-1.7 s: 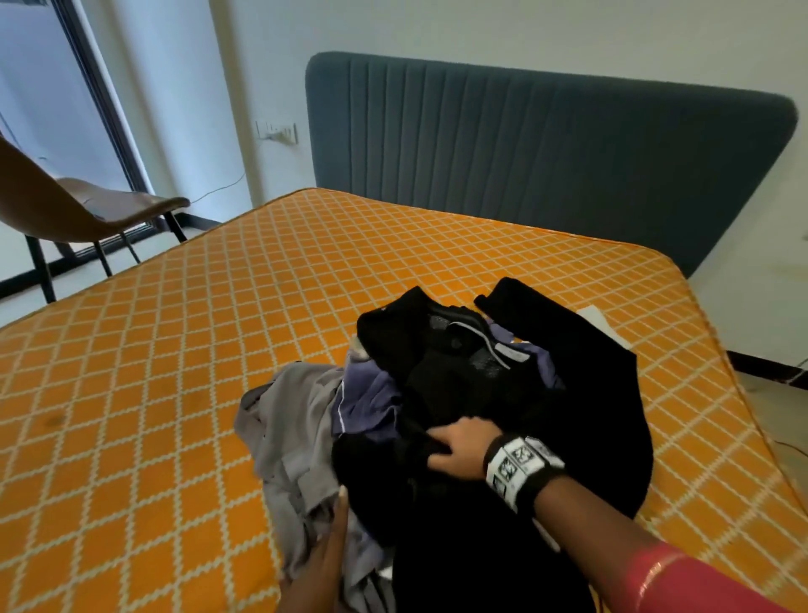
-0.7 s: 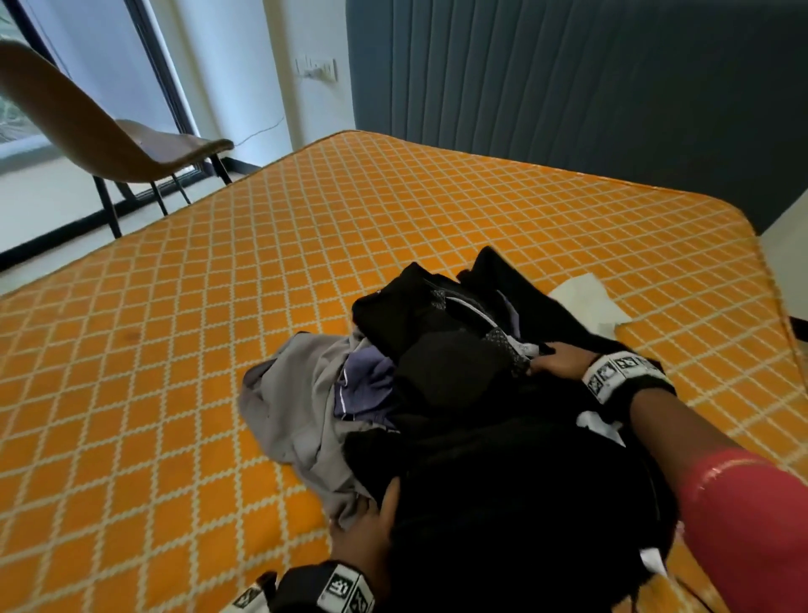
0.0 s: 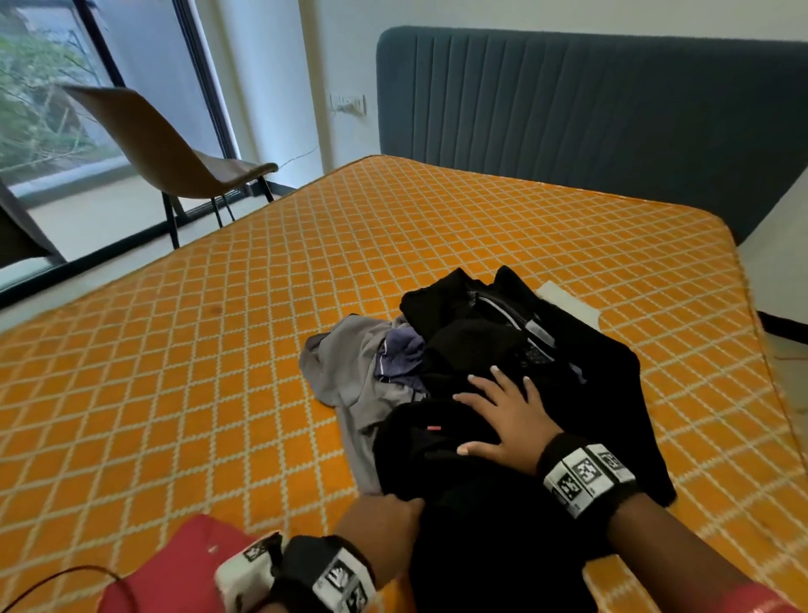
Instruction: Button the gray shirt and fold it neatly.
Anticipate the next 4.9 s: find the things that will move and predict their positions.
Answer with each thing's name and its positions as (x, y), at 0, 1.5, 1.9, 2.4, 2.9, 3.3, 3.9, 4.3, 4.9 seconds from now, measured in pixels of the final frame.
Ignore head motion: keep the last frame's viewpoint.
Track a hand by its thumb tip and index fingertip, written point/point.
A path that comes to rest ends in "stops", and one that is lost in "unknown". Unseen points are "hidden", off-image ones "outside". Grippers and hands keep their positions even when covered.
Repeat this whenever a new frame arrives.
gray button-up shirt: (352, 379) (255, 376) (203, 363) (112, 387) outside outside outside outside outside
pile of dark clothes: (518, 411) (215, 599) stops
left hand: (417, 516)/(414, 514) (154, 354)/(173, 360) outside (50, 385)/(59, 372) outside outside outside unknown
right hand: (463, 450)/(455, 397) (316, 411)/(308, 401) (374, 314)/(376, 329) (170, 437)/(180, 363) (223, 465)/(193, 456) outside (147, 533)/(119, 523) (132, 399)/(122, 354) outside

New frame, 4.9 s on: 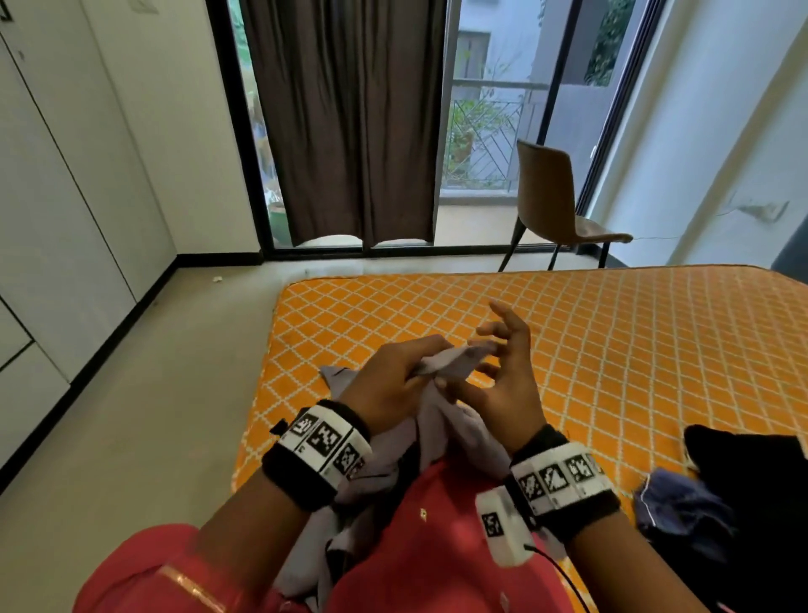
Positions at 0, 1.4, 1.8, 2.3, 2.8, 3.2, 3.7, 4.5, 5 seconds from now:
gray button-up shirt: (410, 436) (412, 416) (418, 413) (422, 347) (381, 312) (382, 283) (387, 246) (447, 380) (412, 419)
left hand: (442, 362)/(453, 365) (288, 450)/(314, 445) (359, 445)/(379, 418) (430, 310)/(397, 275) (315, 203)/(299, 186) (279, 153)/(275, 131) (250, 2)/outside (325, 301)/(339, 306) (469, 558)/(433, 493)
right hand: (439, 375)/(475, 312) (554, 514)/(538, 484) (478, 508)/(462, 514) (409, 268)/(399, 271) (494, 178)/(483, 172) (526, 172)/(516, 146) (581, 64)/(554, 45) (604, 364)/(596, 316) (500, 547)/(517, 517)

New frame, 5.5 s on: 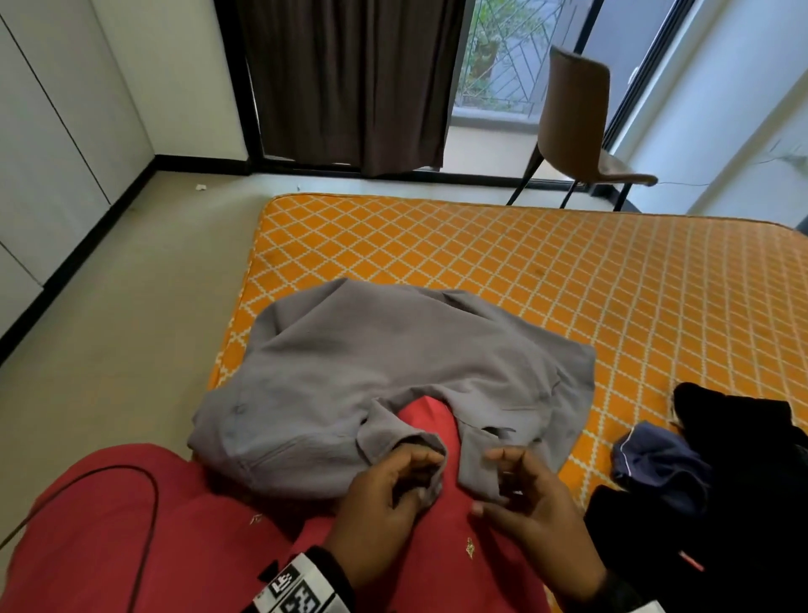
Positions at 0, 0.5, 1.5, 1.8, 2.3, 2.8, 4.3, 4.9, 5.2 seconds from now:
left hand: (422, 497)/(444, 467) (453, 500)/(454, 489) (435, 479)/(433, 489) (449, 485)/(445, 487) (437, 498)/(450, 487) (431, 496)/(445, 490) (442, 508)/(423, 489) (455, 511)/(462, 493) (436, 481)/(445, 473)
right hand: (472, 515)/(485, 470) (468, 499)/(472, 503) (479, 486)/(492, 494) (517, 466)/(521, 460) (457, 501)/(460, 504) (459, 502)/(451, 499) (448, 497)/(444, 510) (475, 488)/(449, 430) (458, 496)/(438, 398)

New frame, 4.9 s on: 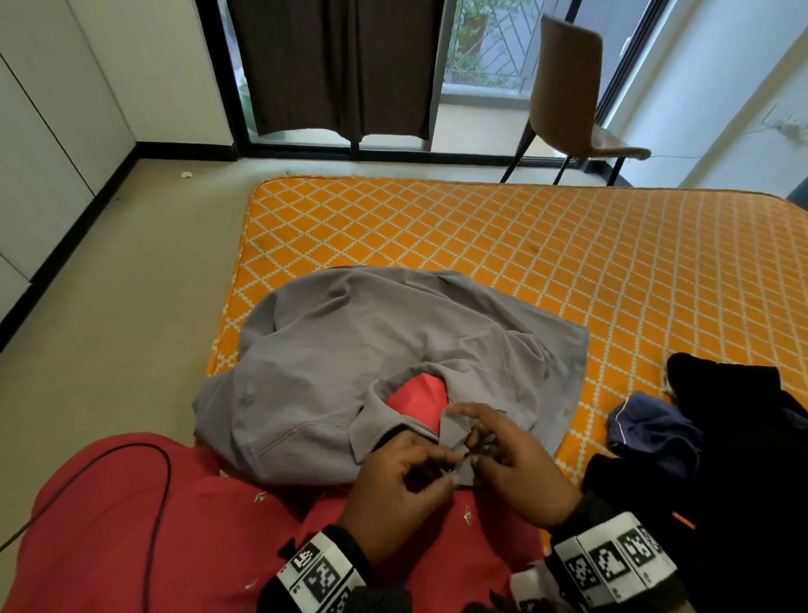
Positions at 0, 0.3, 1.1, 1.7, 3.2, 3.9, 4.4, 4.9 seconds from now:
gray button-up shirt: (389, 348) (391, 347) (486, 259) (420, 371) (405, 384) (337, 164) (362, 51) (443, 428)
left hand: (457, 481)/(463, 464) (438, 454)/(446, 445) (331, 317)/(354, 253) (471, 502)/(458, 469) (401, 290)/(417, 287) outside unknown
right hand: (476, 459)/(449, 405) (459, 468)/(437, 374) (637, 177)/(708, 47) (552, 449)/(550, 450) (515, 325)/(506, 306) (392, 71)/outside unknown

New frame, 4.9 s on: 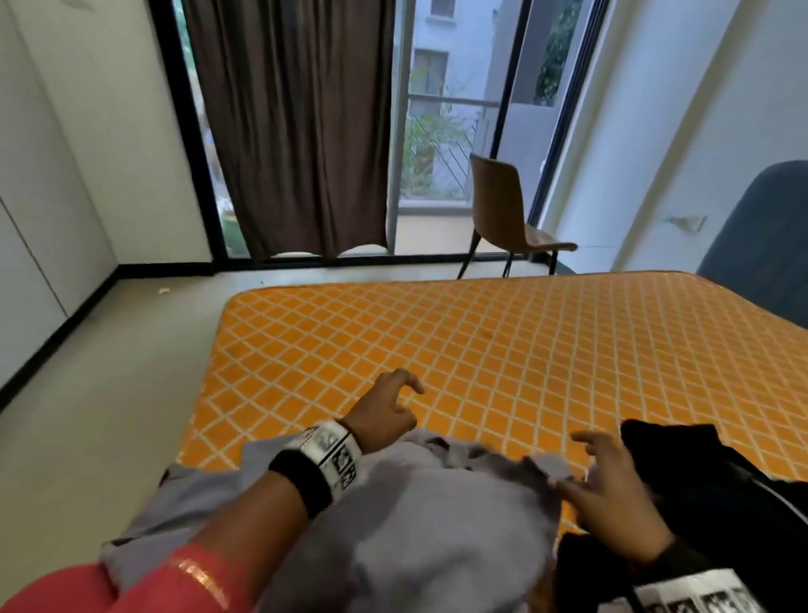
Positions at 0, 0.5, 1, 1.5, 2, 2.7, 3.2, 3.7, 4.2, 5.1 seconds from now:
gray button-up shirt: (404, 518) (370, 499) (348, 472) (333, 490) (321, 498) (313, 500) (311, 516) (306, 519) (303, 517) (299, 517)
left hand: (409, 416)/(424, 399) (379, 533)/(381, 509) (406, 484)/(411, 493) (401, 491)/(407, 471) (401, 475)/(399, 489) (389, 463)/(392, 478) (399, 481)/(402, 495) (389, 486)/(394, 495) (382, 479)/(387, 489) (393, 489)/(390, 513)
right hand: (551, 488)/(562, 444) (457, 562)/(458, 560) (440, 517)/(418, 486) (419, 509)/(402, 489) (417, 509)/(412, 504) (420, 488)/(413, 490) (422, 501)/(417, 500) (414, 505)/(417, 512) (425, 506)/(412, 512) (413, 512)/(408, 517)

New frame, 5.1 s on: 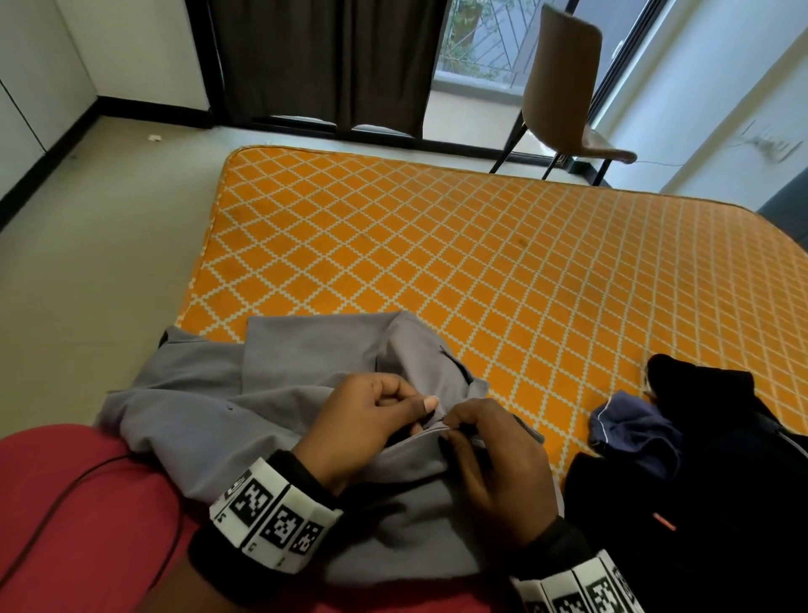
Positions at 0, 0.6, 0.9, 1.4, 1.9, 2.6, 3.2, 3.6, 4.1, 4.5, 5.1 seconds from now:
gray button-up shirt: (322, 411) (318, 408) (318, 408) (316, 410) (313, 408) (315, 410) (320, 412) (321, 410) (324, 410) (326, 417) (349, 436)
left hand: (433, 397)/(427, 421) (433, 413)/(424, 431) (432, 406)/(422, 427) (426, 398)/(422, 415) (431, 408)/(427, 416) (435, 410)/(430, 423) (440, 415)/(423, 434) (438, 444)/(431, 439) (423, 425)/(430, 431) (424, 423)/(427, 438) (389, 445)/(386, 412)
right hand: (457, 425)/(448, 429) (455, 441)/(451, 435) (455, 441)/(457, 440) (464, 435)/(457, 428) (454, 444)/(448, 434) (446, 438)/(445, 437) (442, 438)/(440, 433) (440, 436)/(438, 437) (441, 424)/(435, 435) (426, 441)/(441, 438) (501, 419)/(495, 399)

